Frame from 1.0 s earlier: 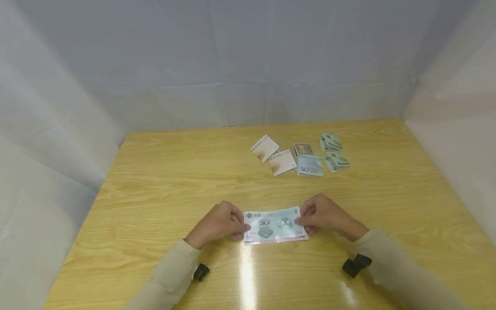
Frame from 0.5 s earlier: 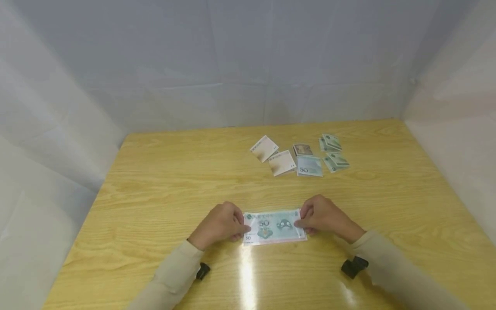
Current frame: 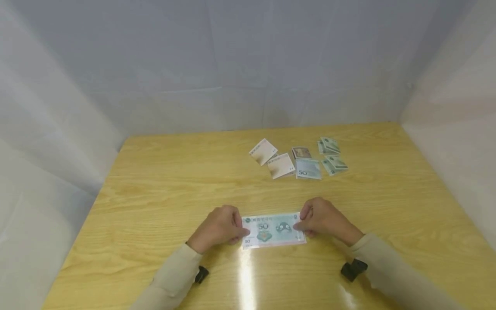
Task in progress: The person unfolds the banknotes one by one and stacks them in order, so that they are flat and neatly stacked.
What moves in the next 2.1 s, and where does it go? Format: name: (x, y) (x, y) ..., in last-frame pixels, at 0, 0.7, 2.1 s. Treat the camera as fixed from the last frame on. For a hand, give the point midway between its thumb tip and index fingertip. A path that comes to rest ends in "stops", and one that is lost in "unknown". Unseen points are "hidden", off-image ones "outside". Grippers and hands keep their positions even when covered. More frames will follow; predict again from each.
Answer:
left hand: (238, 229) (237, 228) (241, 209)
right hand: (291, 222) (296, 210) (309, 172)

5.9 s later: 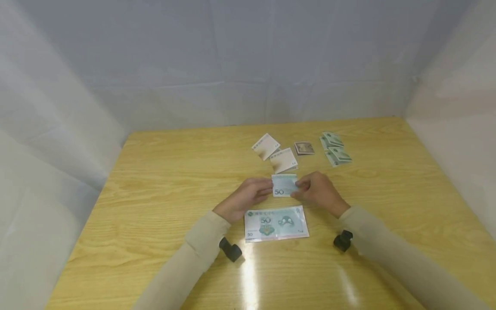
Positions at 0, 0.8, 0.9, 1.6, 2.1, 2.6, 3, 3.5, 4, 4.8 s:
green 50 banknote: (284, 185) (284, 185) (284, 185) (280, 184) (275, 183) stops
right hand: (287, 190) (286, 189) (286, 189) (276, 188) (271, 187) (270, 186) stops

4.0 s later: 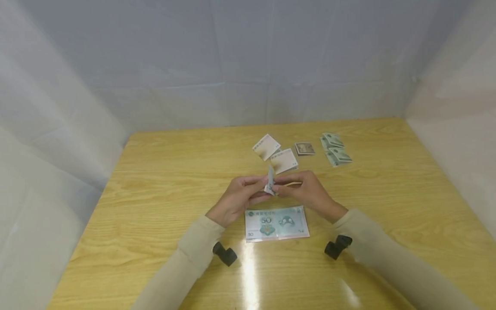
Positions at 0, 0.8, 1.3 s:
left hand: (262, 180) (260, 182) (254, 186)
right hand: (266, 184) (269, 183) (281, 184)

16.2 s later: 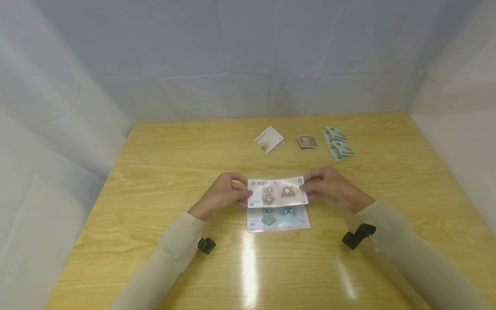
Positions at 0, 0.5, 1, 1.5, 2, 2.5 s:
pale brown 20 banknote: (277, 192) (277, 200) (277, 207) (277, 212) stops
left hand: (244, 190) (245, 198) (244, 205) (244, 210) stops
right hand: (293, 186) (293, 193) (293, 200) stops

